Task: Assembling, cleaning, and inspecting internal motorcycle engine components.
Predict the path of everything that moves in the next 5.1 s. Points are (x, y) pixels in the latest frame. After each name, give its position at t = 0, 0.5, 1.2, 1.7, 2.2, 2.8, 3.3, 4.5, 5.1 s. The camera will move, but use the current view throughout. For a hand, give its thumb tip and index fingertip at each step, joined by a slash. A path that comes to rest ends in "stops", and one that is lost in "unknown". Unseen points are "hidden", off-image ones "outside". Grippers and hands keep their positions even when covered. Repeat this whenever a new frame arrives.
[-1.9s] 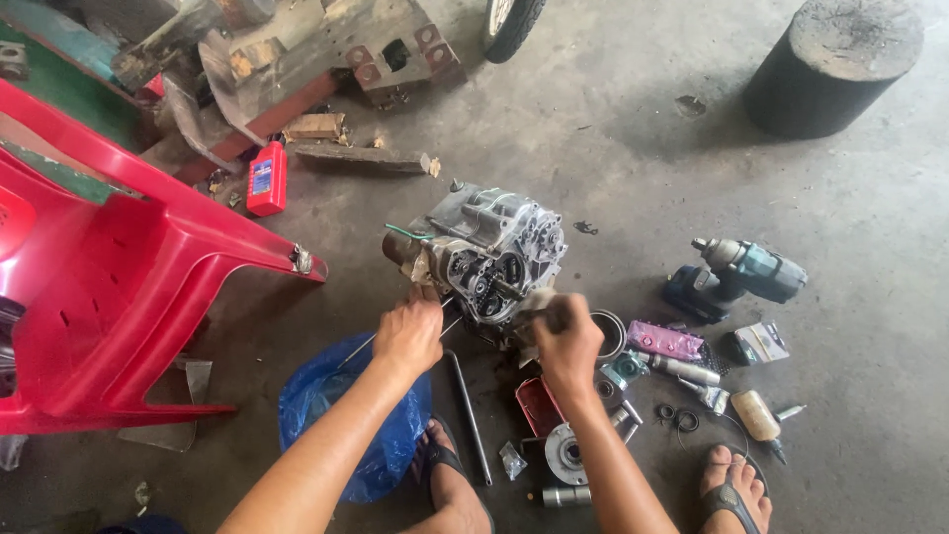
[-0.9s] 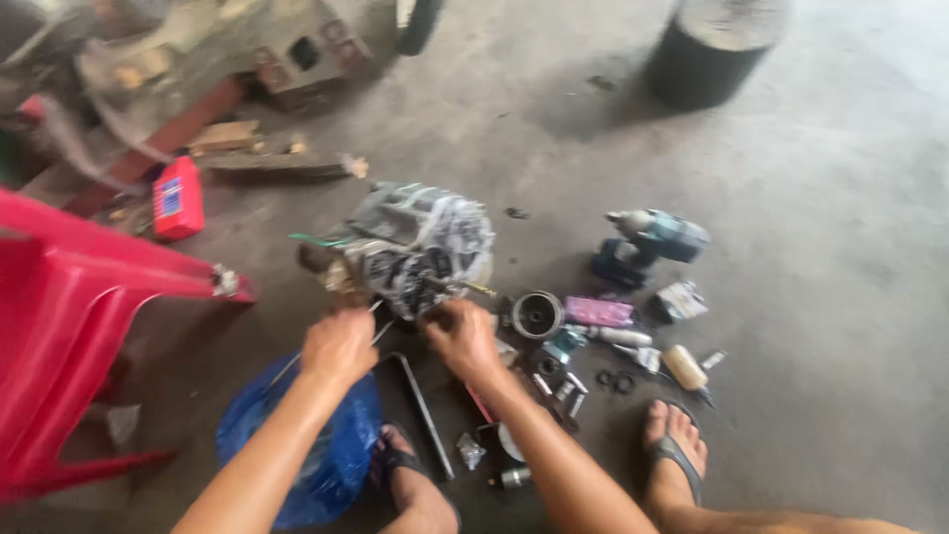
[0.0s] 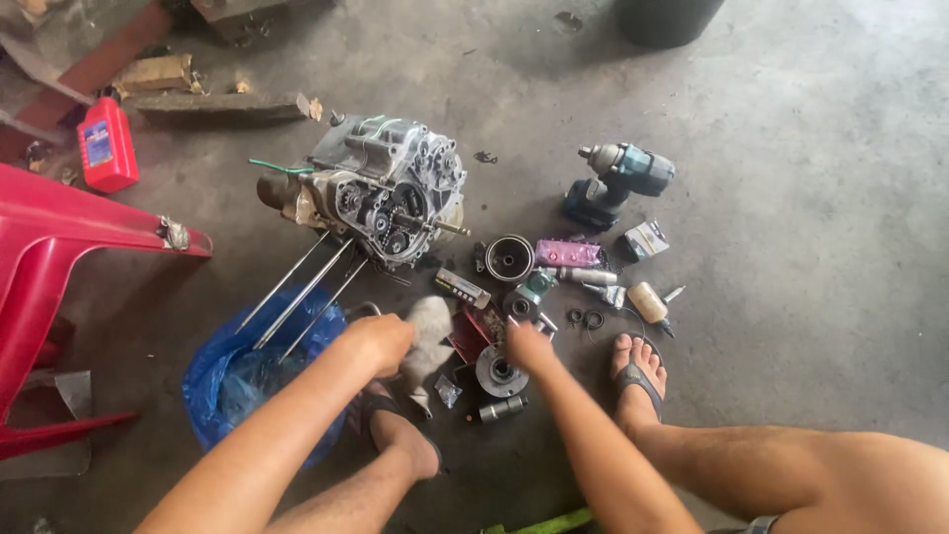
grey-beige rag: (424, 341) (406, 362) stops
round silver metal plate: (501, 371) (485, 344) (433, 277) (416, 253) (387, 236) (369, 230) (369, 236) (372, 244) (377, 212)
thin metal prying tool: hidden hidden hidden (464, 356) (475, 249) (386, 279) (385, 286) (384, 285) (422, 287)
small black oil seal: (501, 369) (486, 338) (435, 274) (416, 267) (392, 252) (375, 253) hidden hidden (414, 270)
left hand: (385, 351)/(394, 346) (440, 335)/(434, 302) (420, 255)/(453, 256) (389, 246)/(431, 213) (344, 215)/(395, 198) (331, 219)/(375, 186) (355, 243)/(374, 197) (364, 247)/(369, 210) (362, 254)/(361, 179)
right hand: (509, 346)/(513, 337) (494, 328)/(507, 318) (455, 270)/(453, 269) (458, 362)/(464, 354) (469, 270)/(479, 239) (402, 304)/(383, 237) (394, 309)/(384, 249) (393, 305)/(386, 257) (425, 299)/(433, 259)

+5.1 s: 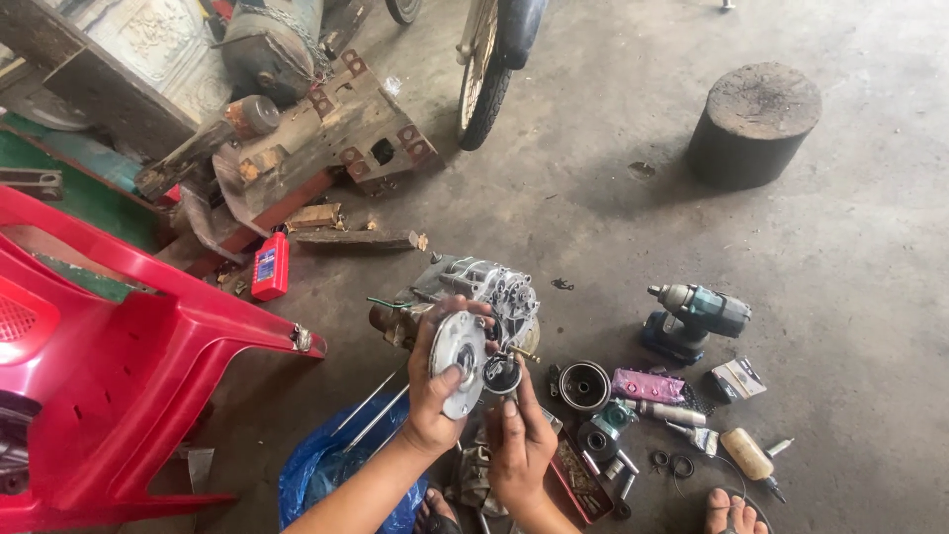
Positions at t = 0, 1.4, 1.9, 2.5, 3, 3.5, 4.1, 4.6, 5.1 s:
grey-beige rag: (474, 475) (474, 475) (474, 475) (501, 434) (627, 423) (613, 385) (616, 350) (690, 482) (676, 367)
round silver metal plate: (458, 365) (446, 357) (463, 351) (478, 370) (482, 414) (479, 427) (474, 411) (531, 428) (486, 384)
left hand: (452, 368)/(460, 299) (404, 336)/(458, 295) (394, 303)/(482, 295) (436, 317)/(497, 314) (457, 342)/(506, 366) (471, 353)/(517, 380) (475, 359)/(503, 375) (550, 448)/(547, 365) (470, 394)/(493, 324)
right hand: (510, 405)/(521, 364) (541, 395)/(531, 386) (550, 451)/(558, 443) (507, 478)/(500, 464) (588, 337)/(553, 350) (498, 422)/(499, 399) (486, 415)/(497, 398) (501, 411)/(491, 406) (536, 393)/(530, 375)

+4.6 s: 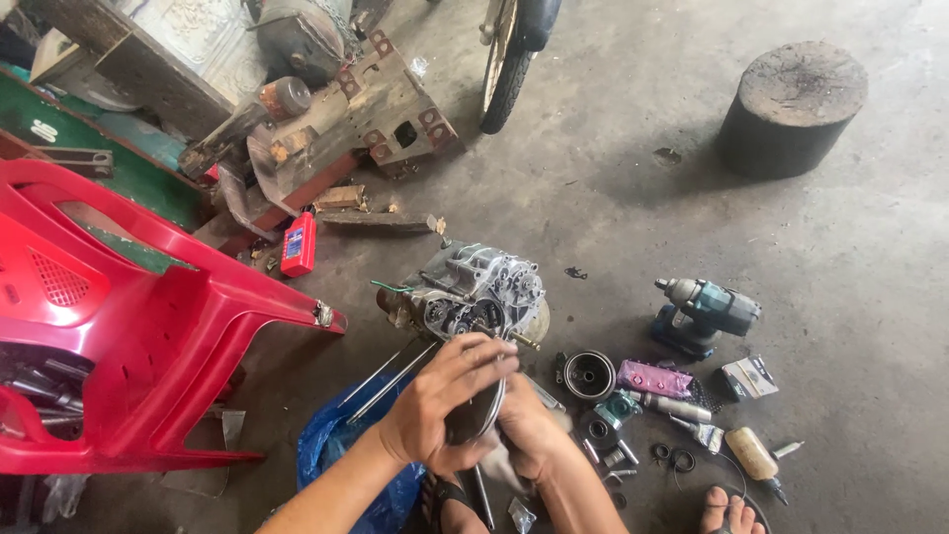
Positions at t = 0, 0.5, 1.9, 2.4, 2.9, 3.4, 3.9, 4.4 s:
grey-beige rag: (504, 457) (515, 354) (519, 337) (495, 352) (467, 432) (488, 357) (486, 377) (518, 418)
round silver metal plate: (477, 406) (433, 362) (439, 357) (454, 372) (447, 348) (447, 358) (454, 353) (441, 356)
left hand: (492, 426)/(501, 348) (408, 370)/(451, 306) (403, 309)/(464, 306) (441, 325)/(481, 327) (447, 362)/(473, 312) (427, 325)/(470, 303) (446, 354)/(470, 309) (401, 310)/(461, 300)
right hand: (475, 390)/(468, 385) (509, 375)/(505, 357) (530, 345)/(524, 337) (471, 370)/(481, 354) (466, 397)/(456, 398) (494, 366)/(488, 349) (460, 399)/(470, 398) (541, 340)/(531, 333)

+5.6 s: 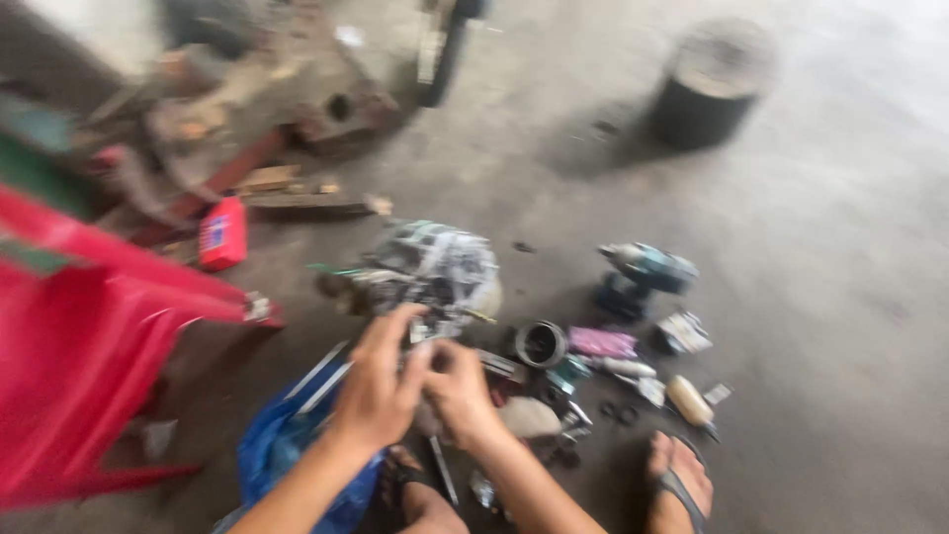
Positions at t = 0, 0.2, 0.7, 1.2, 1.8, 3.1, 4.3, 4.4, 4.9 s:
grey-beige rag: (522, 417) (517, 417) (506, 419) (482, 463) stops
round silver metal plate: (421, 338) (391, 343) (394, 342) (464, 338) (496, 353) (505, 348) (501, 343) (499, 347) (499, 352)
left hand: (420, 342)/(417, 307) (404, 332)/(402, 290) (364, 294)/(416, 288) (471, 353)/(475, 303) (482, 384)/(484, 370) (486, 390)/(484, 378) (490, 374)/(484, 369) (495, 380)/(489, 373) (497, 393)/(494, 380)
right hand: (412, 364)/(415, 362) (408, 393)/(408, 395) (435, 432)/(440, 424) (512, 332)/(488, 307) (529, 309)/(487, 307) (534, 321)/(499, 323) (529, 316)/(499, 321) (525, 318)/(493, 320) (521, 324)/(485, 320)

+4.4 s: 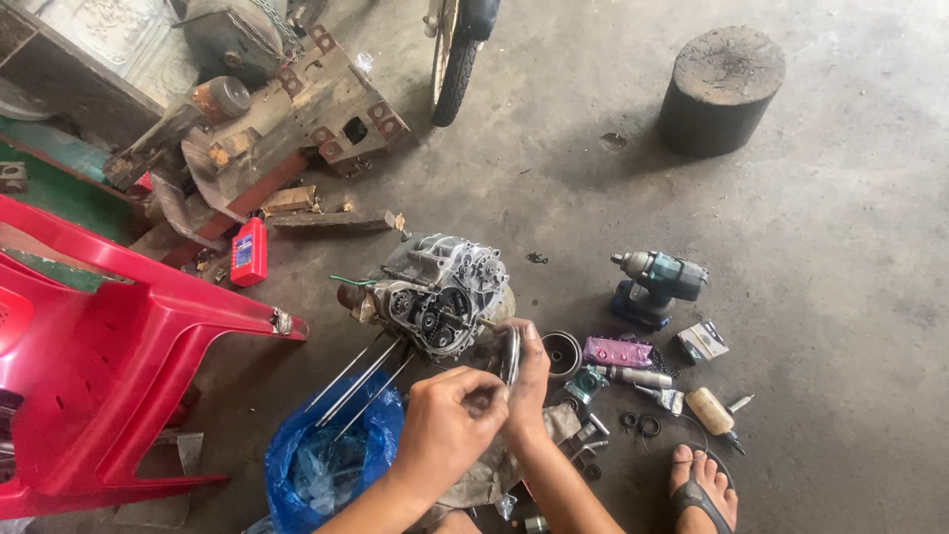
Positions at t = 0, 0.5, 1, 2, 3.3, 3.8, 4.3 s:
round silver metal plate: (509, 360) (509, 366) (514, 365) (498, 392) (514, 406) (523, 386) (541, 368)
thin rubber O-ring: (512, 360) (512, 366) (519, 365) (501, 389) (512, 404) hidden hidden
left hand: (505, 393)/(499, 386) (507, 405)/(503, 392) (511, 406)/(505, 399) (354, 332)/(371, 338) (417, 339)/(408, 338) (411, 337)/(416, 339) (455, 458)/(453, 441)
right hand: (533, 331)/(502, 334) (529, 337)/(494, 334) (541, 340)/(510, 329) (507, 355)/(458, 310) (510, 359)/(483, 295) (510, 326)/(509, 353) (536, 313)/(532, 335)

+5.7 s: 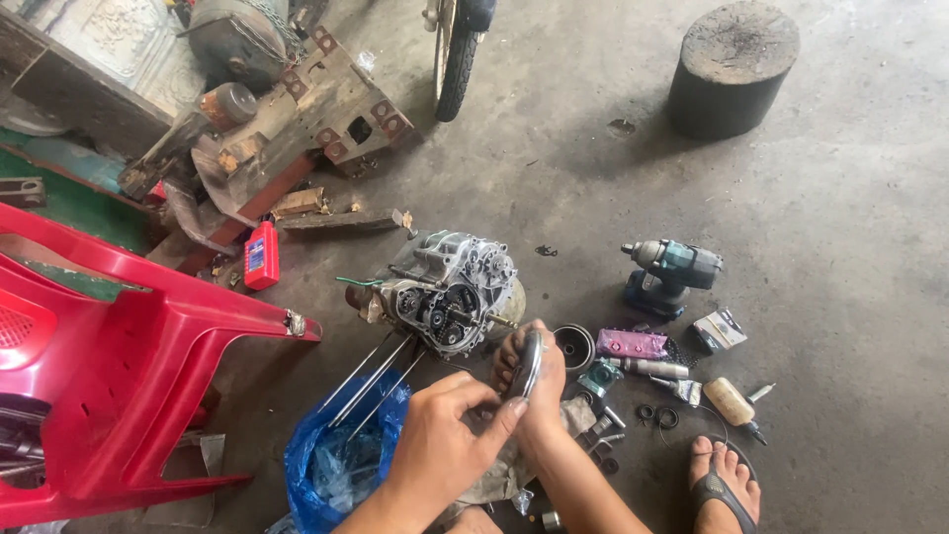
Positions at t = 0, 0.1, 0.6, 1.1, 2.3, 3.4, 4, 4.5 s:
round silver metal plate: (526, 368) (522, 368) (503, 391) (503, 390) (491, 360) (479, 346) (494, 342) (478, 329)
thin rubber O-ring: (531, 368) (525, 368) (509, 391) (509, 390) (439, 351) (418, 324) (432, 400) hidden
left hand: (520, 406)/(497, 406) (518, 408)/(502, 401) (509, 411)/(500, 402) (508, 411)/(502, 404) (429, 342)/(430, 346) (383, 314)/(394, 313) (460, 473)/(479, 459) (445, 338)/(439, 327)
right hand: (540, 320)/(524, 347) (528, 320)/(516, 352) (495, 338)/(486, 360) (494, 341)/(487, 359) (499, 334)/(506, 329) (485, 364)/(494, 337) (496, 330)/(501, 319) (504, 323)/(505, 298)

